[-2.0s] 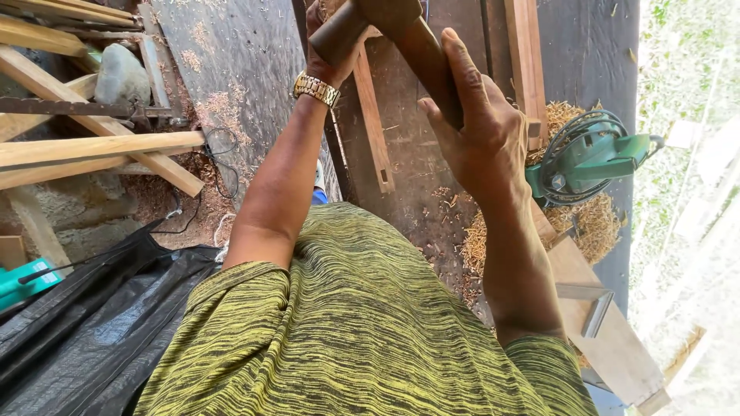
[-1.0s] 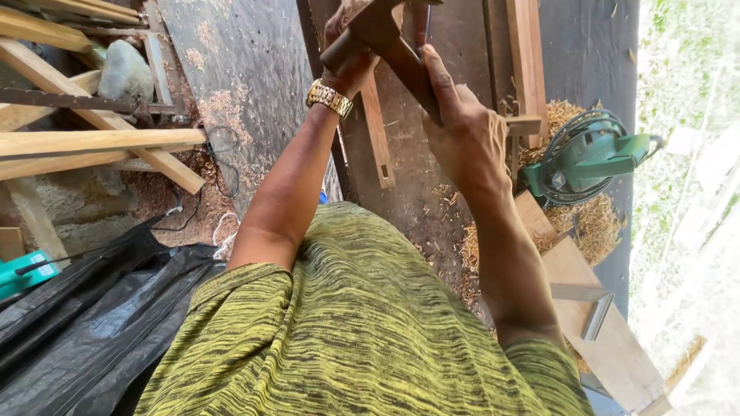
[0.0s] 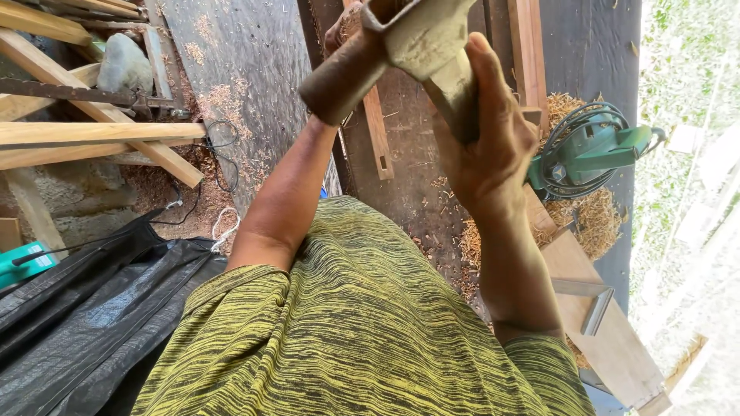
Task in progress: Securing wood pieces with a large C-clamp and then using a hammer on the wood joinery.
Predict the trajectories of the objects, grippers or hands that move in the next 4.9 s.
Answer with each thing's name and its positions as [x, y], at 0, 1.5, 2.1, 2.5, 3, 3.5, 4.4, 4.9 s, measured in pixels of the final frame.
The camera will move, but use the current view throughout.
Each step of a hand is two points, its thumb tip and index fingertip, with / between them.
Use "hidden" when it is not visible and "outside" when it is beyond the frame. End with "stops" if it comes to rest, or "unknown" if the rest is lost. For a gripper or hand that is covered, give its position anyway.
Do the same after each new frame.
claw hammer: [453, 92] [443, 104] [421, 98] [429, 105] [407, 102] [424, 108] [448, 140] [427, 121]
wooden-handled chisel: [353, 23] hidden [360, 32] [365, 72] [359, 79] [367, 38] [367, 52] [367, 60]
left hand: [391, 47]/[366, 13] [390, 61]/[369, 33] [391, 47]/[384, 41] [392, 73]/[365, 38] [391, 67]/[383, 54] [396, 60]/[384, 52] [354, 84]/[357, 71] [405, 89]/[390, 64]
right hand: [438, 99]/[472, 39] [440, 111]/[467, 65] [432, 135]/[448, 77] [430, 140]/[459, 84] [425, 132]/[437, 81] [433, 147]/[451, 92] [441, 151]/[477, 116] [434, 157]/[453, 103]

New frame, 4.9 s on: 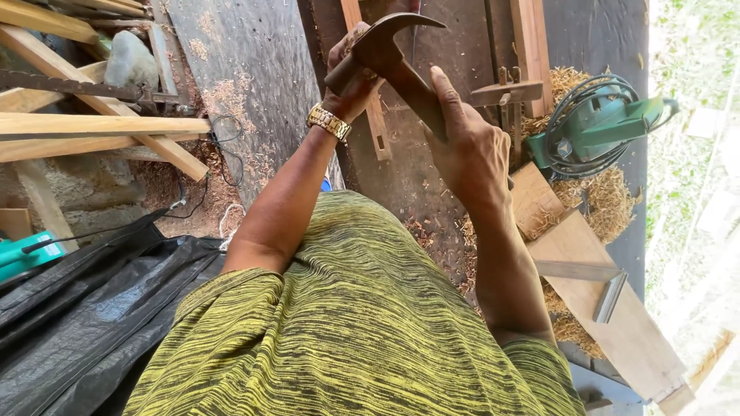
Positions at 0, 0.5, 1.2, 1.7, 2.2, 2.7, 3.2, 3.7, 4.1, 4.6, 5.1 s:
claw hammer: [414, 90] [423, 99] [458, 116] [455, 120] [426, 122] [425, 107] [436, 122] [410, 122] [420, 122] [437, 137] [416, 130]
wooden-handled chisel: [356, 37] [346, 43] [351, 71] [354, 87] [350, 69] [346, 47] [363, 96] [359, 81] [356, 68] [370, 107] [366, 94]
left hand: [396, 65]/[379, 40] [381, 72]/[367, 43] [373, 84]/[347, 50] [377, 91]/[356, 62] [383, 90]/[372, 67] [376, 79]/[357, 52] [385, 100]/[360, 67] [382, 100]/[382, 82] [382, 97]/[364, 67] [394, 112]/[375, 79] [394, 107]/[380, 85]
right hand: [424, 130]/[438, 68] [429, 136]/[447, 79] [454, 132]/[497, 85] [455, 136]/[489, 87] [427, 125]/[445, 83] [434, 144]/[447, 88] [442, 149]/[466, 94] [430, 147]/[435, 98] [433, 159]/[444, 106] [448, 163]/[466, 113] [435, 154]/[443, 110]

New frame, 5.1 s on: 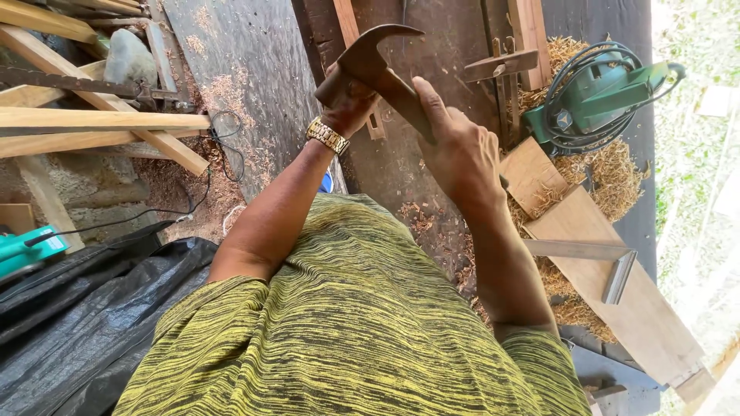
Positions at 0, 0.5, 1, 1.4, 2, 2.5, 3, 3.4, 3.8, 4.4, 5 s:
claw hammer: [400, 98] [411, 108] [424, 114] [435, 123] [412, 110] [422, 112] [437, 142] [405, 122] [416, 112] [413, 123] [469, 151]
wooden-handled chisel: [356, 74] [350, 56] [362, 96] [362, 104] [362, 102] [362, 99] [363, 105] [363, 109] hidden hidden [427, 97]
left hand: [384, 85]/[369, 64] [379, 88]/[361, 50] [387, 100]/[365, 67] [389, 107]/[376, 83] [384, 95]/[364, 62] [386, 102]/[374, 83] [389, 109]/[378, 84] [392, 110]/[390, 88] [409, 86]/[400, 68] [415, 96]/[403, 78] [409, 124]/[406, 100]
right hand: [422, 124]/[425, 73] [423, 145]/[433, 87] [428, 142]/[446, 87] [436, 136]/[461, 94] [424, 147]/[436, 91] [426, 145]/[444, 88] [436, 139]/[455, 102] [426, 150]/[430, 100] [424, 145]/[432, 96] [411, 148]/[424, 105] [437, 170]/[446, 168]

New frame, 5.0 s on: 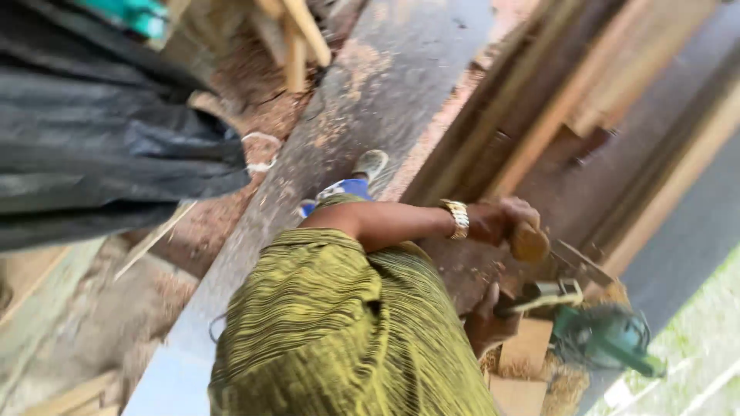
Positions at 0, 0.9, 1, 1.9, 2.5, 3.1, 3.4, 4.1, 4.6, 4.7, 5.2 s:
claw hammer: [526, 300] [448, 300] [436, 307] [317, 367] [277, 268] [241, 245] [193, 276] [192, 241] [213, 252] [229, 213] [307, 108]
wooden-handled chisel: [530, 239] [467, 206] [468, 205] [508, 273] [517, 293] hidden hidden hidden hidden hidden hidden
left hand: [512, 247]/[532, 234] [500, 225]/[513, 218] [506, 229]/[516, 222] [503, 286]/[524, 304] unknown
right hand: [492, 289]/[495, 293] [417, 304]/[405, 315] [408, 309]/[398, 319] [300, 358]/[281, 363] [289, 249]/[275, 235] [243, 224]/[230, 213] [198, 255]/[187, 243] [208, 239]/[205, 221] [230, 249]/[233, 242] [258, 224]/[263, 214] [318, 135]/[334, 133]

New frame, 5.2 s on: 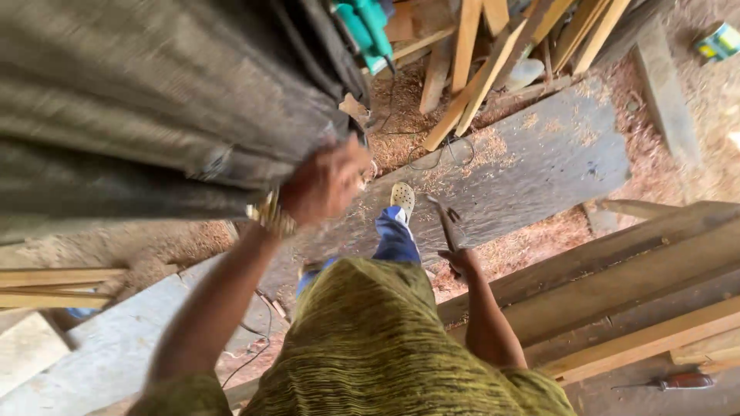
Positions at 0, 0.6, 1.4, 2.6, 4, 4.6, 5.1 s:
claw hammer: [447, 230] [449, 302] [424, 273] [427, 280] [418, 255] [395, 244] [395, 265]
black tarp: [162, 116] [214, 72] [172, 36] [133, 65] [119, 74] [324, 103] [324, 103]
left hand: [359, 179]/[368, 160] [336, 111]/[313, 95] [358, 65]/[358, 51] [308, 107]/[286, 97] [350, 73]/[347, 51] unknown
right hand: [438, 252]/[451, 262] [432, 316]/[438, 328] [403, 284]/[407, 298] [407, 290]/[412, 302] [401, 270]/[402, 282] [377, 254]/[383, 266] [377, 281]/[379, 295]

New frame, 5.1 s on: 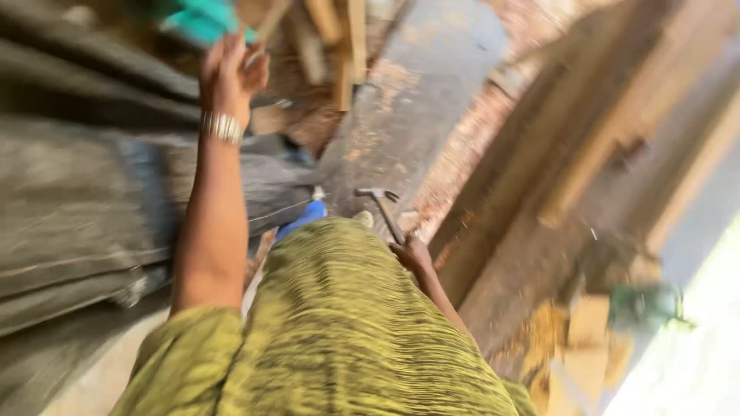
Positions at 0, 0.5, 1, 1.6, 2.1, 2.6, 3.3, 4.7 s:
claw hammer: [388, 218] [465, 251] [509, 282] [495, 283] [498, 281] [506, 278] [593, 243] [654, 208]
red-handled screwdriver: [628, 157] [628, 157] [628, 157] [628, 157] [628, 157] [628, 157] [628, 157] [642, 176]
left hand: [240, 44]/[245, 39] [361, 229]/[360, 221] [343, 234]/[343, 228] [294, 250]/[296, 245] [344, 241]/[343, 235] [399, 221]/[396, 215] [412, 168]/[409, 165] [588, 146]/[579, 138]
right hand: [387, 243]/[398, 249] [445, 277]/[452, 285] [479, 290]/[480, 298] [464, 290]/[467, 298] [489, 280]/[496, 284] [497, 285]/[502, 289] [576, 233]/[579, 242] [630, 207]/[635, 212]

